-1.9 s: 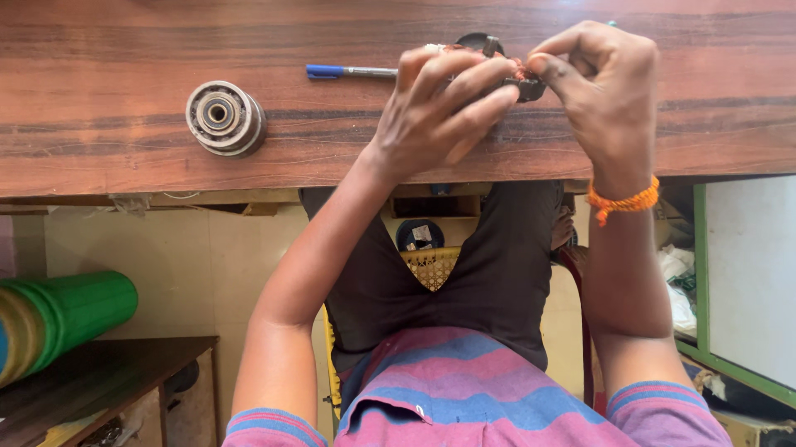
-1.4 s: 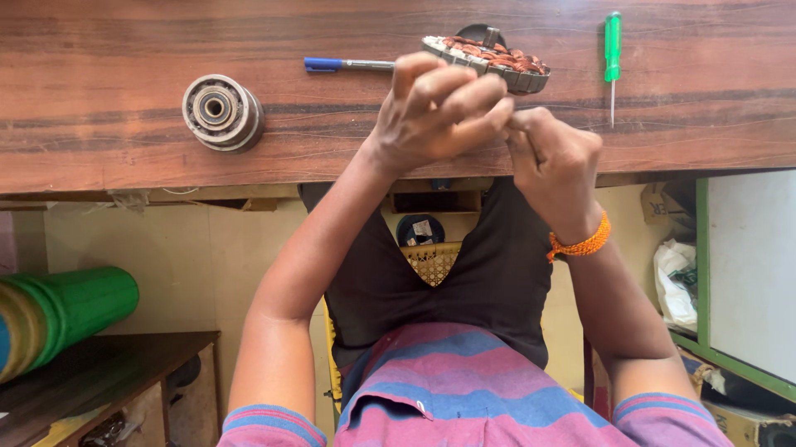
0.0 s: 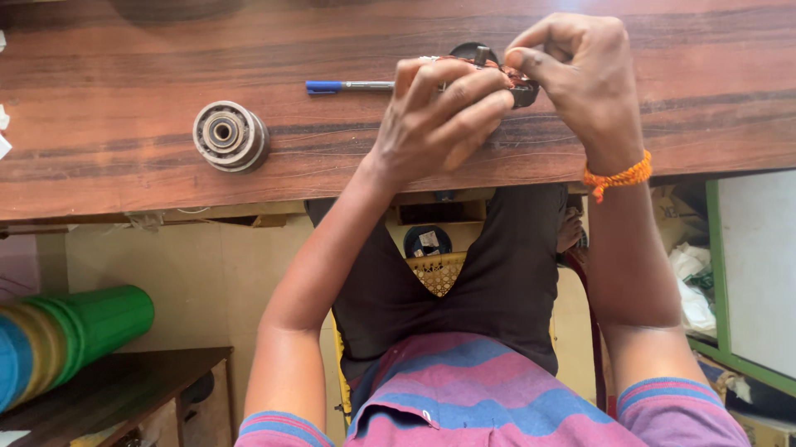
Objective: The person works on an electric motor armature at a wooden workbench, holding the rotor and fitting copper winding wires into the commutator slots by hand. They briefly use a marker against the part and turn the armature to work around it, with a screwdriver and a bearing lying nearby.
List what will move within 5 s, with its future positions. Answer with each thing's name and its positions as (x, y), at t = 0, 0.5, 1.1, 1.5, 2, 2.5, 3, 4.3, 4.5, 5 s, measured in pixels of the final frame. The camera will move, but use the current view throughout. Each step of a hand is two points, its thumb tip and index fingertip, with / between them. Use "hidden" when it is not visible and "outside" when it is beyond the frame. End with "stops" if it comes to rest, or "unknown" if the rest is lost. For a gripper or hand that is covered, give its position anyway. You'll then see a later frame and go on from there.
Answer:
motor armature with copper windings: (483, 77) (481, 81) (470, 79) (470, 80) (476, 82) (478, 79) (469, 77) (479, 78) (474, 76) (463, 80)
left hand: (494, 117)/(500, 102) (498, 125)/(507, 101) (470, 105)/(456, 119) (465, 102)/(454, 113) (494, 109)/(502, 80) (491, 117)/(497, 111) (468, 100)/(452, 116) (476, 111)/(471, 117) (467, 110)/(457, 117) (454, 100)/(443, 114)
right hand: (513, 53)/(511, 49) (504, 131)/(510, 127) (514, 84)/(517, 83) (502, 46)/(497, 40) (538, 96)/(542, 94) (511, 133)/(508, 133) (506, 74)/(509, 73) (523, 142)/(523, 136) (512, 104)/(515, 98) (477, 58)/(474, 52)

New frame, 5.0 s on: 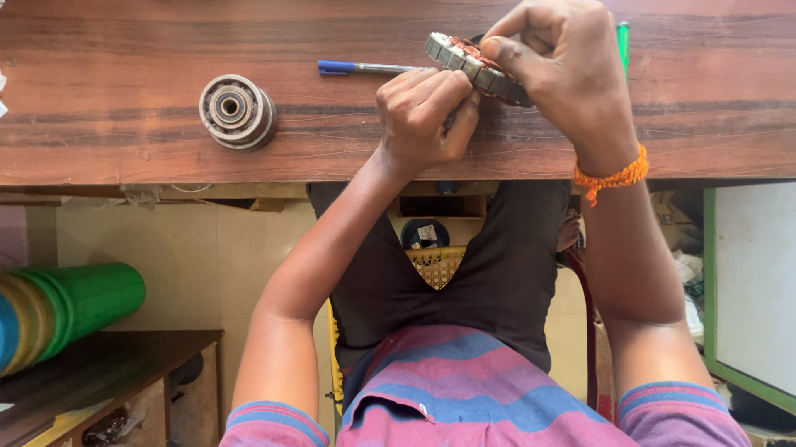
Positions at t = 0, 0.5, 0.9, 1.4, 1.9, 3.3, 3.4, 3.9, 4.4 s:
motor armature with copper windings: (479, 68) (489, 70) (496, 70) (493, 68) (487, 66) (496, 67) (494, 68) (487, 66) (499, 67)
left hand: (469, 88)/(457, 102) (490, 111)/(497, 80) (517, 100)/(517, 64) (506, 111)/(506, 105) (486, 90)/(467, 100) (503, 105)/(513, 95) (503, 111)/(505, 106) (485, 90)/(468, 106) (518, 109)/(522, 79)
right hand: (494, 47)/(492, 40) (522, 56)/(525, 50) (536, 94)/(544, 103) (521, 133)/(523, 130) (522, 46)/(524, 55) (516, 125)/(512, 117) (511, 134)/(511, 129) (525, 50)/(525, 53) (549, 41)/(547, 39)

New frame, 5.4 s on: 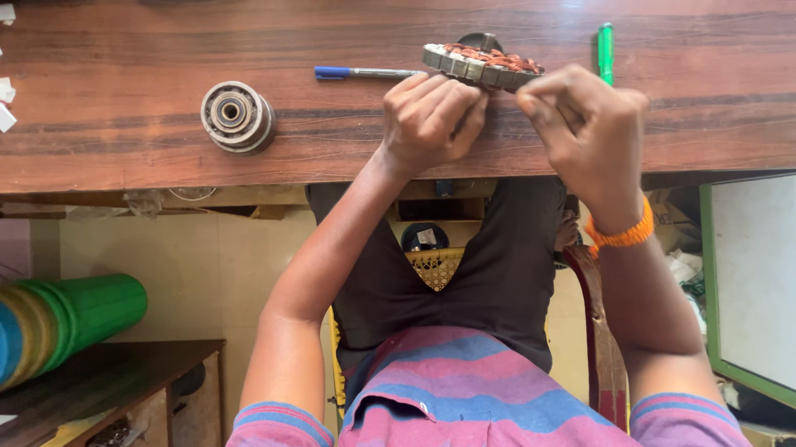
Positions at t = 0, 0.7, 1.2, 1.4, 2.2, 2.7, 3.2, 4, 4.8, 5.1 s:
left hand: (480, 93)/(468, 104) (486, 98)/(480, 97) (497, 105)/(510, 91) (498, 106)/(494, 104) (474, 94)/(459, 108) (501, 96)/(512, 60) (502, 94)/(514, 68) (483, 89)/(467, 100) (511, 99)/(518, 71) (508, 106)/(506, 96)
right hand: (527, 94)/(532, 94) (540, 58)/(543, 56) (517, 122)/(518, 121) (517, 138)/(519, 136) (500, 45)/(499, 42) (552, 51)/(550, 52) (520, 101)/(517, 103) (512, 45)/(511, 46) (536, 103)/(542, 105) (518, 126)/(524, 129)

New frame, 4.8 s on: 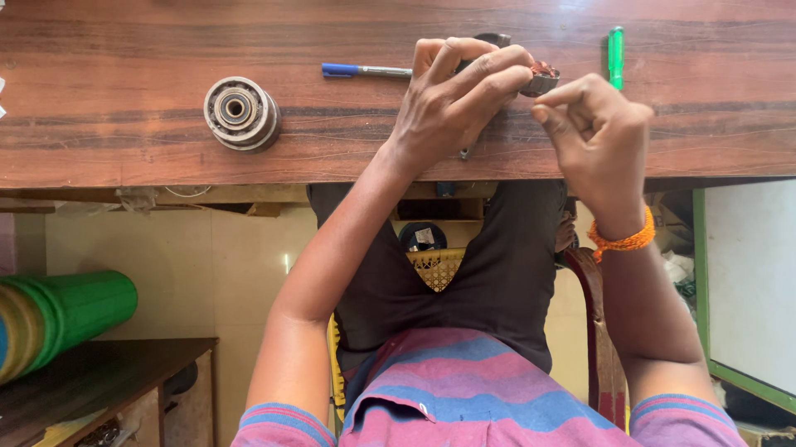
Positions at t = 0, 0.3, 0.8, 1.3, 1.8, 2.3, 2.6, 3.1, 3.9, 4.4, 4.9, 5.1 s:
left hand: (518, 100)/(527, 73) (514, 107)/(513, 97) (483, 97)/(467, 109) (506, 106)/(514, 91) (518, 98)/(526, 71) (492, 95)/(485, 105) (481, 95)/(465, 109) (491, 94)/(487, 96) (517, 97)/(530, 63) (506, 111)/(498, 108) (477, 97)/(465, 108) (479, 95)/(469, 104)
right hand: (542, 105)/(549, 107) (524, 128)/(530, 131) (521, 53)/(527, 56) (549, 50)/(549, 51) (542, 107)/(549, 110) (557, 116)/(564, 123) (521, 53)/(529, 62) (527, 29)/(532, 28) (538, 109)/(546, 115) (528, 138)/(526, 138) (519, 53)/(519, 55) (511, 38)/(508, 40)

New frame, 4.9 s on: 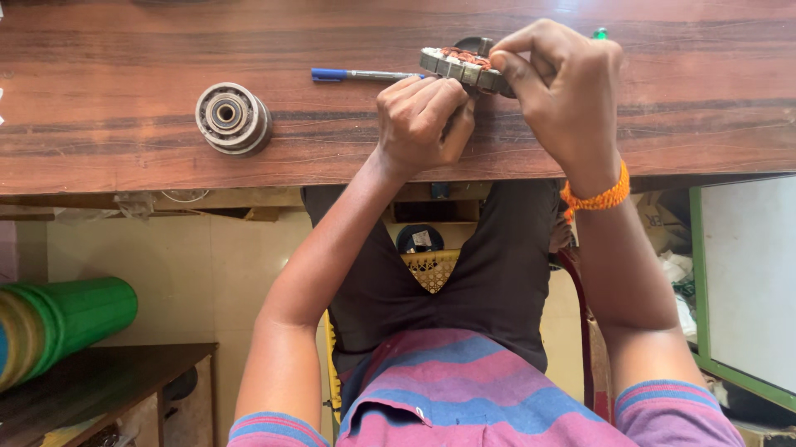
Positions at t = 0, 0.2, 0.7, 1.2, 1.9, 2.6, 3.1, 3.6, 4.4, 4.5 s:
left hand: (464, 99)/(453, 110) (466, 97)/(456, 106) (501, 108)/(505, 80) (508, 109)/(508, 68) (476, 99)/(464, 111) (468, 94)/(457, 102) (513, 112)/(516, 68) (510, 103)/(507, 68) (488, 120)/(512, 100) (486, 112)/(501, 104)
right hand: (504, 55)/(505, 57) (496, 41)/(493, 42) (533, 45)/(529, 37) (521, 108)/(523, 106) (512, 94)/(516, 95) (492, 48)/(492, 50) (535, 62)/(538, 61) (515, 112)/(516, 109) (485, 138)/(481, 135) (489, 140)/(484, 138)

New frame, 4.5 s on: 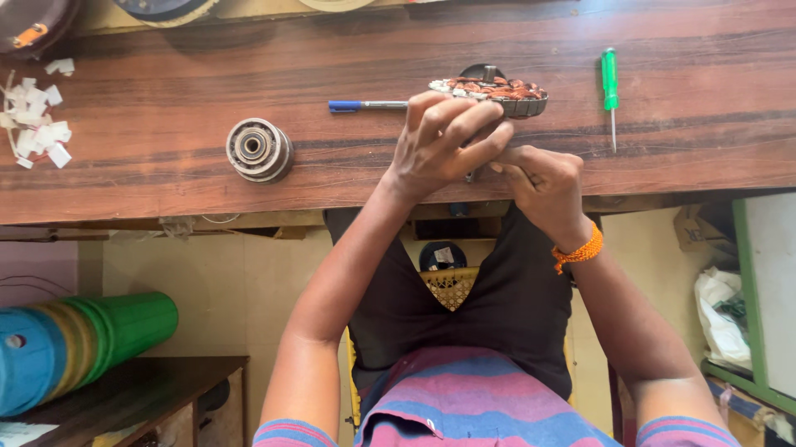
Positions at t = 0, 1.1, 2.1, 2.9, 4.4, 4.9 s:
left hand: (496, 133)/(510, 127) (485, 127)/(479, 133) (499, 135)/(496, 101) (496, 130)/(510, 97) (472, 118)/(459, 126) (509, 130)/(500, 81)
right hand: (502, 160)/(497, 158) (528, 143)/(531, 143) (512, 73)/(511, 70) (520, 129)/(524, 119) (497, 82)/(497, 77) (524, 82)/(523, 81)

